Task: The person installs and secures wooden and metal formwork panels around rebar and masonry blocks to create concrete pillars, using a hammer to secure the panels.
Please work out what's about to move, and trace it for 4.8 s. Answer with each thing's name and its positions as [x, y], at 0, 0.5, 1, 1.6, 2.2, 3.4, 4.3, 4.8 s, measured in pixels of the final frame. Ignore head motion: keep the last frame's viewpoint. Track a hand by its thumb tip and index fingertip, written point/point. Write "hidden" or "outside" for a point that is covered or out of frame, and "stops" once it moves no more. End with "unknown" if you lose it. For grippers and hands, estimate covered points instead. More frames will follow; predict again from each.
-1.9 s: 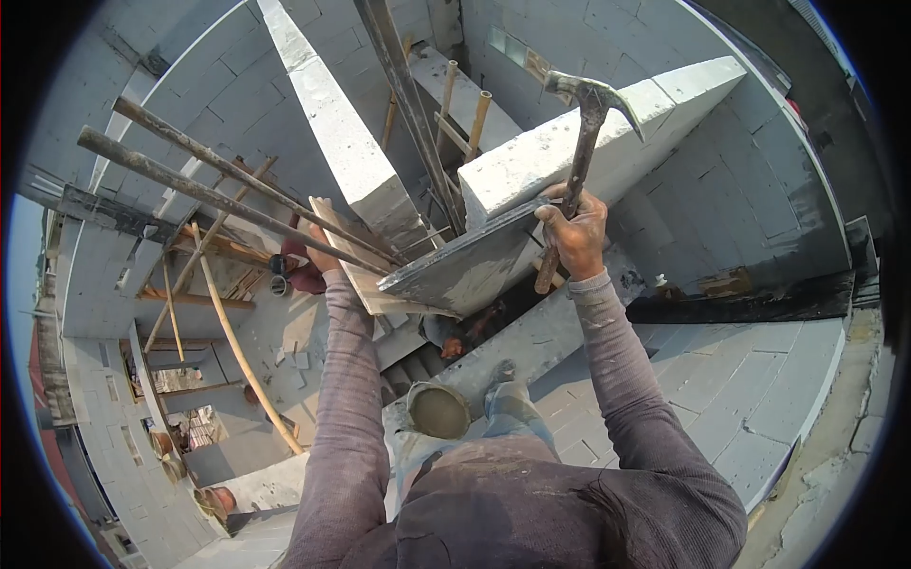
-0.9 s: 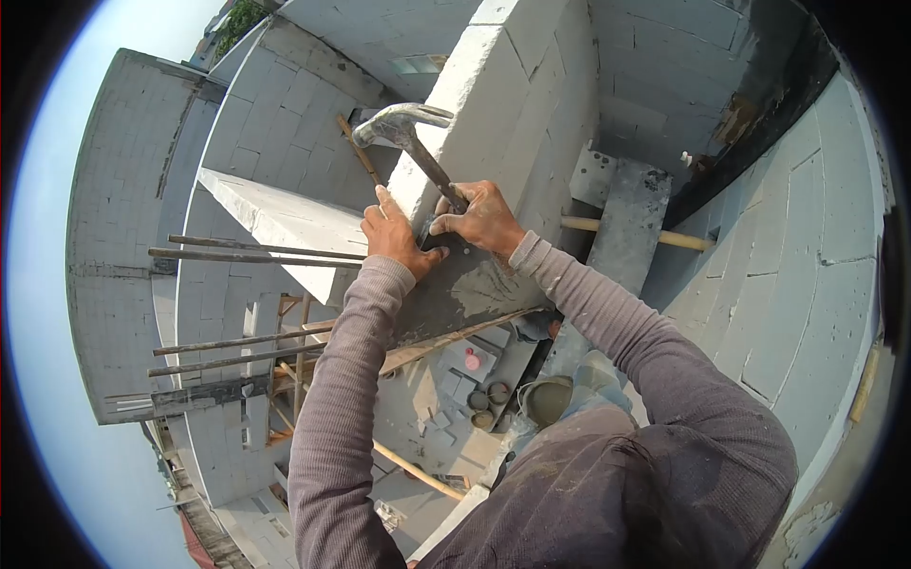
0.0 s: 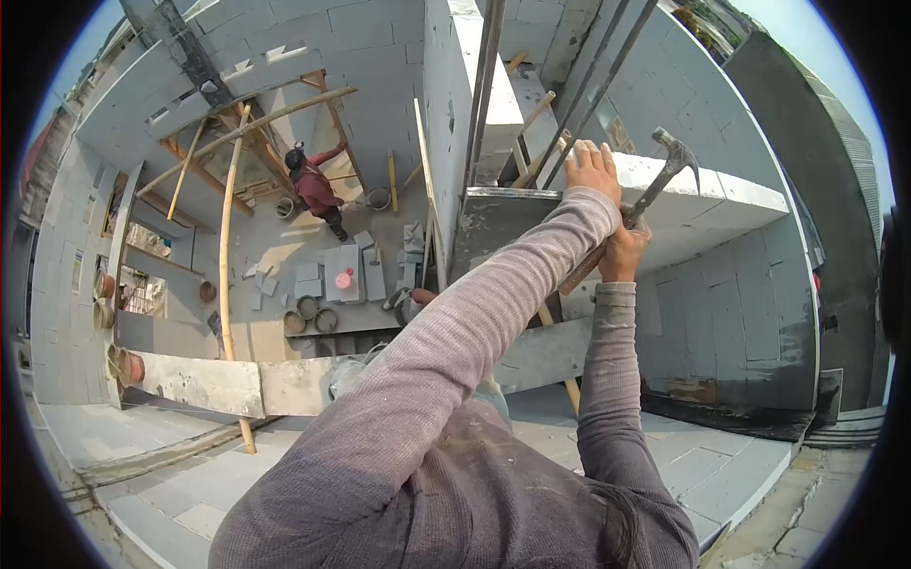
dark cement-stained formwork panel: [501, 235] [516, 246] [521, 245] [541, 237] [544, 232] [542, 229] stops
light plywood formwork panel: [431, 199] [431, 199] [456, 179] [461, 187] [461, 180] [456, 177] [449, 173] [449, 171]
left hand: [610, 203]/[596, 143] [360, 139]/[373, 128] [447, 143]/[473, 142] [509, 174]/[460, 141] [514, 178]/[459, 144] [503, 175]/[456, 145] [502, 176]/[458, 145] [501, 173]/[474, 150]

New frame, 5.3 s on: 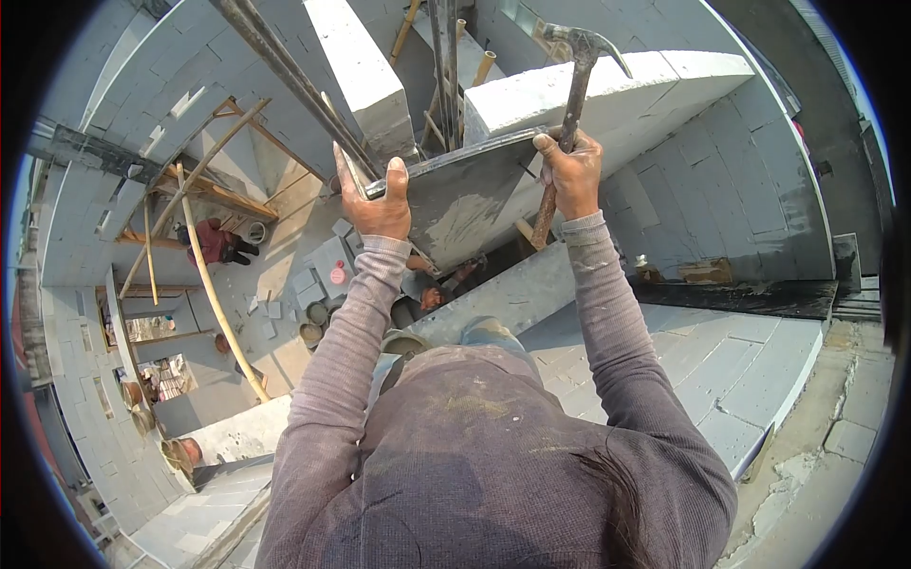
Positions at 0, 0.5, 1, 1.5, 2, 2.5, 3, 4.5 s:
claw hammer: [576, 92] [576, 100] [589, 108] [577, 254] [601, 272] [609, 330] [540, 238] [538, 230]
dark cement-stained formwork panel: [463, 199] [521, 212] [497, 202] [482, 206] [479, 212] [480, 209] [479, 211] [471, 212]
light plywood formwork panel: [353, 168] [386, 234] stops
left hand: [399, 161]/[343, 144] [545, 189]/[550, 80] [521, 153]/[506, 85] [523, 152]/[502, 85] [524, 151]/[503, 85] [522, 149]/[502, 82] [523, 152]/[503, 83] [523, 144]/[502, 82]
right hand: [535, 136]/[544, 139] [538, 138]/[545, 142] [564, 143]/[581, 165] [545, 303]/[540, 298] [552, 313]/[558, 306] [546, 315]/[544, 308] [524, 287]/[532, 288] [510, 261]/[516, 270]

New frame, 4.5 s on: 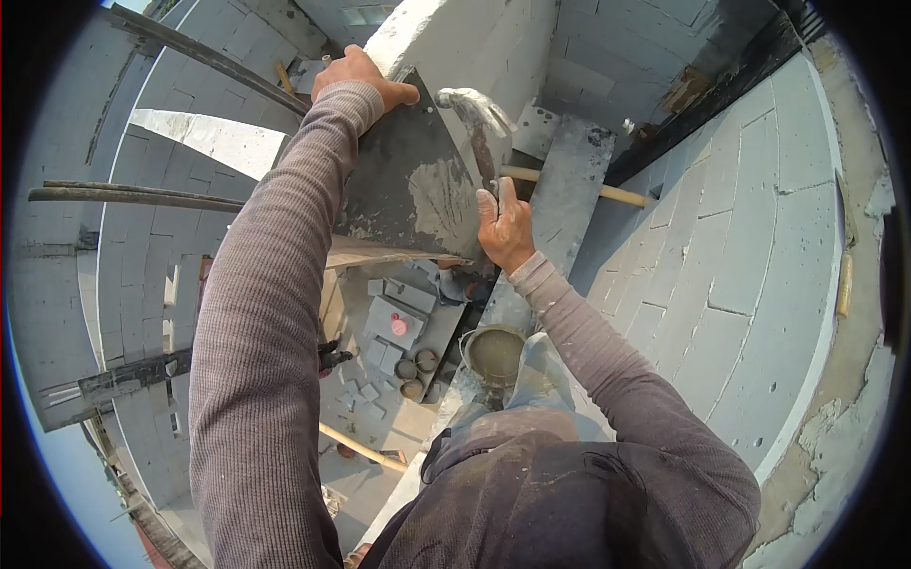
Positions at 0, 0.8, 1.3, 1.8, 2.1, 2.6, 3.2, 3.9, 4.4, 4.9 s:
claw hammer: [484, 149] [481, 145] [470, 151] [517, 144] [500, 179] [616, 351] [589, 377] [548, 339] [586, 323] [600, 336]
dark cement-stained formwork panel: [410, 178] [410, 180] [409, 177] [406, 178] [411, 180] [422, 152] stops
light plywood formwork panel: [370, 253] [370, 253] [370, 253] [370, 253] [370, 253] [370, 253] [370, 253] [311, 255] [322, 217] [327, 211]
left hand: [409, 94]/[354, 66] [407, 94]/[353, 64] [410, 95]/[354, 67] [409, 95]/[353, 68] [411, 95]/[350, 67] [540, 157]/[540, 102] [336, 394]/[325, 370] [339, 311]/[243, 288] [351, 221]/[281, 218] [352, 213]/[295, 210]
right hand: [481, 193]/[495, 197] [485, 191]/[498, 192] [468, 191]/[481, 195] [490, 192]/[498, 200] [503, 219]/[513, 232] [608, 357]/[611, 363] [589, 382]/[590, 389] [558, 356]/[570, 363] [594, 342]/[605, 351] [603, 352]/[620, 354]

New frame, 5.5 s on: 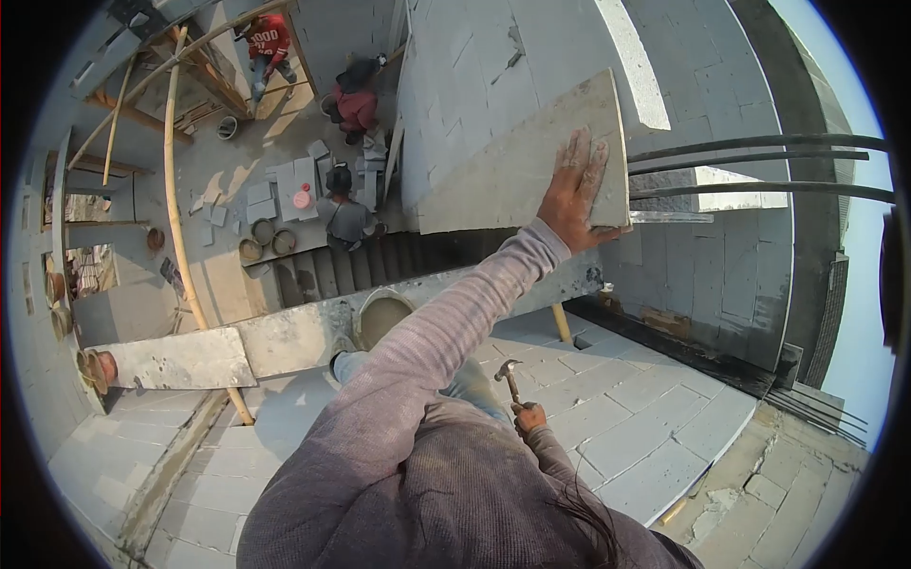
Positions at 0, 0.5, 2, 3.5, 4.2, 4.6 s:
claw hammer: [512, 387] [513, 391] [506, 389] [491, 393] [495, 402] [495, 412]
light plywood formwork panel: [534, 171] hidden [570, 153] [561, 180] [564, 158] [566, 147]
right hand: [510, 405]/[514, 416] [512, 408]/[519, 416] [500, 405]/[503, 415] [481, 408]/[483, 414] [485, 412]/[489, 421] [486, 422]/[487, 432]

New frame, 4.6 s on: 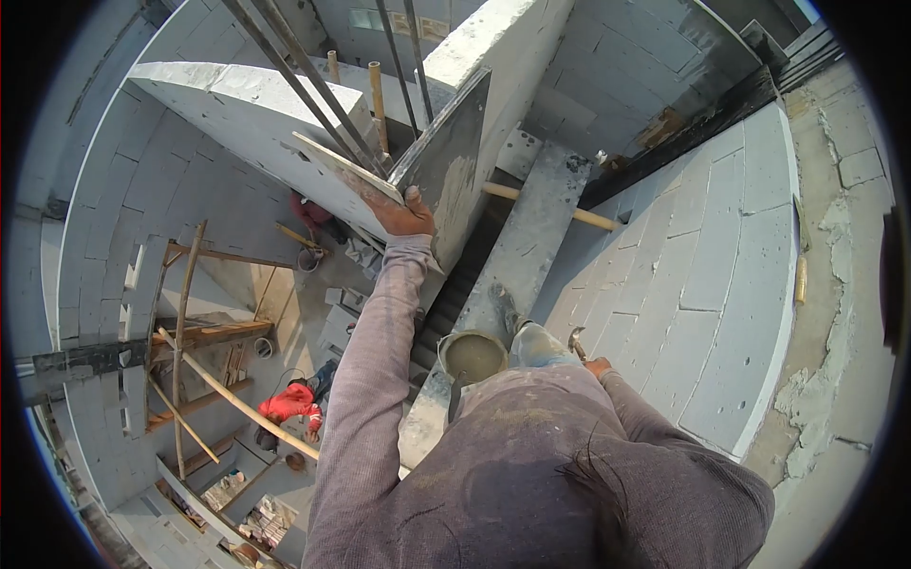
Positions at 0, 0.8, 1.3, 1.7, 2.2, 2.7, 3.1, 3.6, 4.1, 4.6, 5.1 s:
claw hammer: [579, 349] hidden hidden hidden hidden hidden hidden [593, 303] [570, 313] [589, 363] [567, 335]
light plywood formwork panel: [356, 178] [359, 181] [357, 190] [351, 197] [360, 183] [354, 179] [351, 183] [347, 188] [347, 185] [352, 184] [355, 190]
right hand: [578, 363]/[591, 368] [566, 379]/[574, 386] [585, 390]/[595, 388] [592, 381]/[603, 377] [574, 373]/[585, 376] [574, 376]/[585, 381] [574, 373]/[585, 375] [595, 326]/[600, 337] [570, 328]/[577, 339] [582, 377]/[593, 385] [575, 368]/[581, 369]

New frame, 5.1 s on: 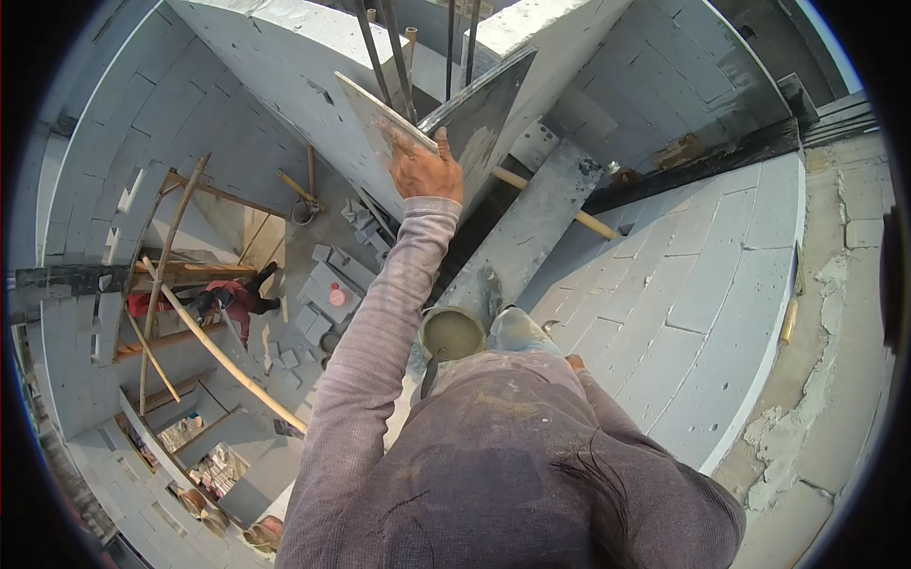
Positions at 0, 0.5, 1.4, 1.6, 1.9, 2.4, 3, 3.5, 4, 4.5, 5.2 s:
light plywood formwork panel: [382, 131] [380, 144] [388, 128] [391, 124] [392, 121] [388, 121] [395, 121] [406, 145] [413, 154] stops
left hand: [444, 126]/[376, 122] [444, 130]/[385, 120] [447, 127]/[377, 118] [449, 127]/[379, 118] [448, 127]/[378, 118] [444, 128]/[378, 119] [449, 125]/[378, 117] [436, 127]/[378, 124] [444, 126]/[393, 133] [432, 126]/[371, 122] [444, 126]/[384, 128]
right hand: [553, 363]/[558, 365] [576, 369]/[583, 368] [551, 365]/[557, 369] [548, 366]/[554, 371] [543, 360]/[549, 367] [542, 361]/[548, 367] [537, 358]/[543, 365] [532, 350]/[533, 366] [519, 364]/[523, 367] stops

